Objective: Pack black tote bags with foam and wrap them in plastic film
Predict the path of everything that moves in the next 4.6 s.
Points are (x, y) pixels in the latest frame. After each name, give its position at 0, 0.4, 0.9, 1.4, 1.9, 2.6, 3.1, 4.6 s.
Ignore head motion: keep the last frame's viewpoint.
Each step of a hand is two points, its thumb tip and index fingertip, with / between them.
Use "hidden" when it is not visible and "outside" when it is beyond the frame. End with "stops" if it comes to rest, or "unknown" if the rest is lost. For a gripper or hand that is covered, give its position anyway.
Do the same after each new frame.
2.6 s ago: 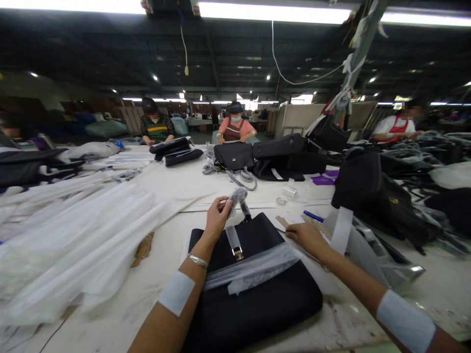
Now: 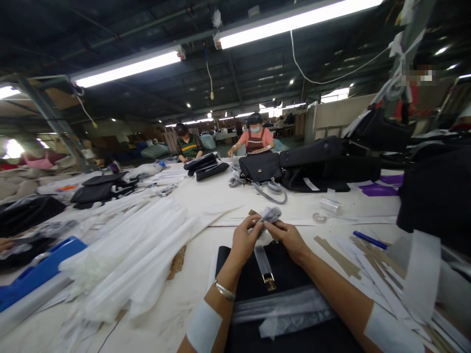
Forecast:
black tote bag wrapped in plastic film: (276, 306) (280, 306) (279, 302) (276, 302) (277, 276) (285, 307) (284, 305) (285, 311)
brown and white paper strip: (261, 220) (259, 221) (260, 223) (264, 226) (269, 219) (265, 221) (269, 224) (268, 223)
left hand: (264, 223)/(263, 220) (264, 223)/(252, 211) (262, 222)/(261, 218) (261, 223)/(263, 220) (261, 236)/(265, 216) (268, 223)/(261, 217) (273, 226)/(265, 219) (270, 226)/(265, 219)
right hand: (266, 222)/(264, 226) (266, 224)/(262, 226) (265, 226)/(261, 219) (265, 223)/(266, 222) (270, 221)/(268, 221) (299, 236)/(293, 229) outside (320, 252)/(316, 251)

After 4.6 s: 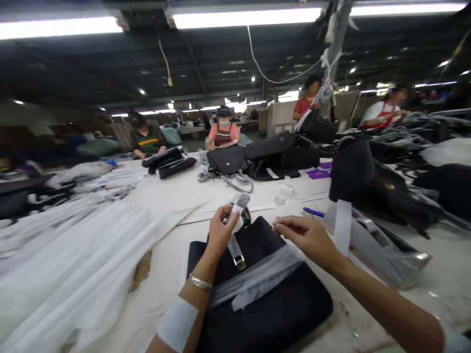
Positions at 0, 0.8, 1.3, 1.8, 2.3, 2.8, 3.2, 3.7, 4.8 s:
black tote bag wrapped in plastic film: (254, 284) (243, 282) (242, 282) (242, 280) (242, 280) (243, 280) (242, 280) (245, 280) (252, 281)
brown and white paper strip: (236, 211) (235, 212) (231, 210) (233, 210) (237, 211) (239, 213) (235, 205) (220, 205) hidden
left hand: (238, 213)/(233, 208) (238, 217)/(234, 209) (232, 212)/(228, 206) (235, 216)/(232, 207) (239, 217)/(233, 202) (240, 218)/(233, 204) (231, 212)/(225, 203) (212, 208)/(212, 201) (138, 280)/(142, 280)
right hand: (278, 227)/(275, 227) (240, 214)/(241, 220) (242, 216)/(243, 216) (235, 210)/(239, 218) (241, 217)/(240, 216) (242, 216)/(240, 216) (236, 200)/(234, 205) (228, 209)/(224, 209) (224, 222)/(223, 225)

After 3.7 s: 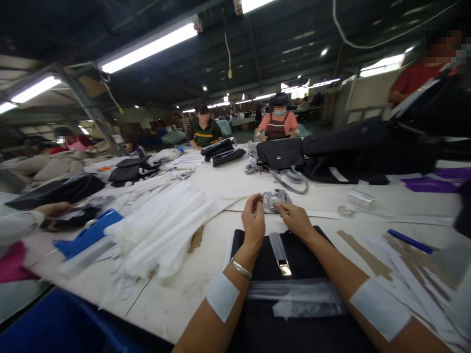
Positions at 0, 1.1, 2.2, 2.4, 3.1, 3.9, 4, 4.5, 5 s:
brown hang tag with string: hidden (199, 237) (200, 250) (218, 217) (265, 221) (274, 219) (291, 210) (299, 237) (271, 229)
left hand: (262, 203)/(262, 196) (195, 247)/(197, 248) (204, 207)/(203, 204) (222, 200)/(220, 196) (272, 211)/(264, 209) (265, 180)/(270, 184) (271, 181)/(275, 187) (254, 204)/(254, 208) (262, 224)/(263, 222)
right hand: (277, 208)/(273, 207) (271, 220)/(269, 222) (270, 217)/(264, 218) (268, 218)/(262, 216) (278, 206)/(274, 198) (275, 211)/(268, 198) (281, 205)/(273, 193) (276, 207)/(275, 214) (269, 222)/(267, 226)

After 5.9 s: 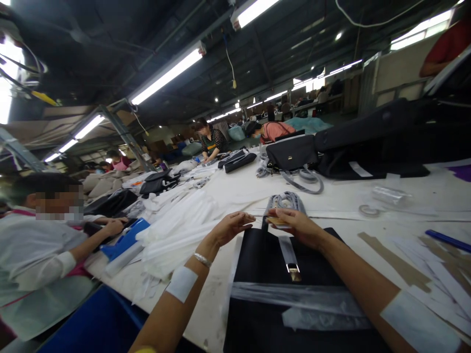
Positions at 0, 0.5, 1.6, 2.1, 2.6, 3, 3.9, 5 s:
black tote bag wrapped in plastic film: (297, 297) (297, 297) (297, 297) (297, 297) (297, 297) (307, 299) (230, 154) (229, 182)
brown hang tag with string: (277, 223) (263, 217) (247, 227) (218, 251) (208, 249) stops
left hand: (245, 214)/(250, 217) (258, 217)/(258, 208) (246, 222)/(243, 216) (225, 247)/(222, 238) (226, 268)/(227, 258) (231, 284)/(235, 271) (199, 162)/(199, 160) unknown
right hand: (275, 212)/(268, 211) (269, 217)/(267, 213) (270, 219)/(271, 221) (273, 220)/(271, 221) (274, 208)/(273, 204) (377, 284)/(373, 267) (256, 143)/(263, 139) outside

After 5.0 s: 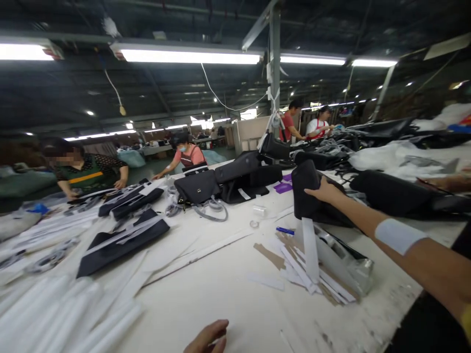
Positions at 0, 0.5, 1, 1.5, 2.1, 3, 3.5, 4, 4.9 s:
black tote bag with gold clasp: (320, 196) (331, 179) (307, 166) (240, 328) (254, 325) (236, 316) (221, 315) (219, 332) (208, 337)
right hand: (303, 188)/(317, 178) (329, 160)/(335, 162) (309, 147)/(306, 133) (272, 324)/(255, 310) (291, 299)/(286, 292) (188, 277)/(188, 269) (181, 258)/(183, 255) (180, 261)/(186, 264) (173, 300)/(194, 304)

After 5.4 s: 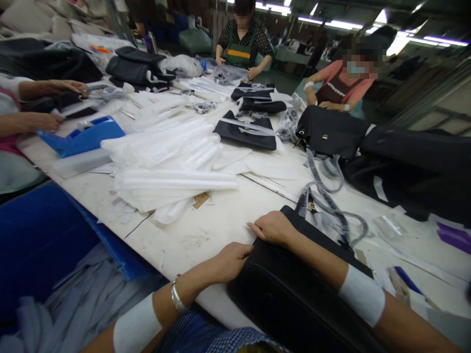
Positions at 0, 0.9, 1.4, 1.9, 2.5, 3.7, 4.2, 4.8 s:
black tote bag with gold clasp: (302, 289) (326, 315) (328, 319) (336, 329) (371, 267) (302, 286) (293, 282) (308, 296)
left hand: (261, 260)/(264, 266) (264, 259)/(258, 254) (264, 257)/(257, 247) (264, 269)/(256, 260) (301, 280)/(315, 280) (239, 295)/(231, 257) (224, 264)/(218, 247) (273, 238)/(257, 225)
right hand: (249, 224)/(261, 232) (438, 350)/(399, 317) outside outside/(345, 347) (433, 345)/(384, 287) (370, 318)/(367, 290) (380, 333)/(376, 303) outside/(385, 313)

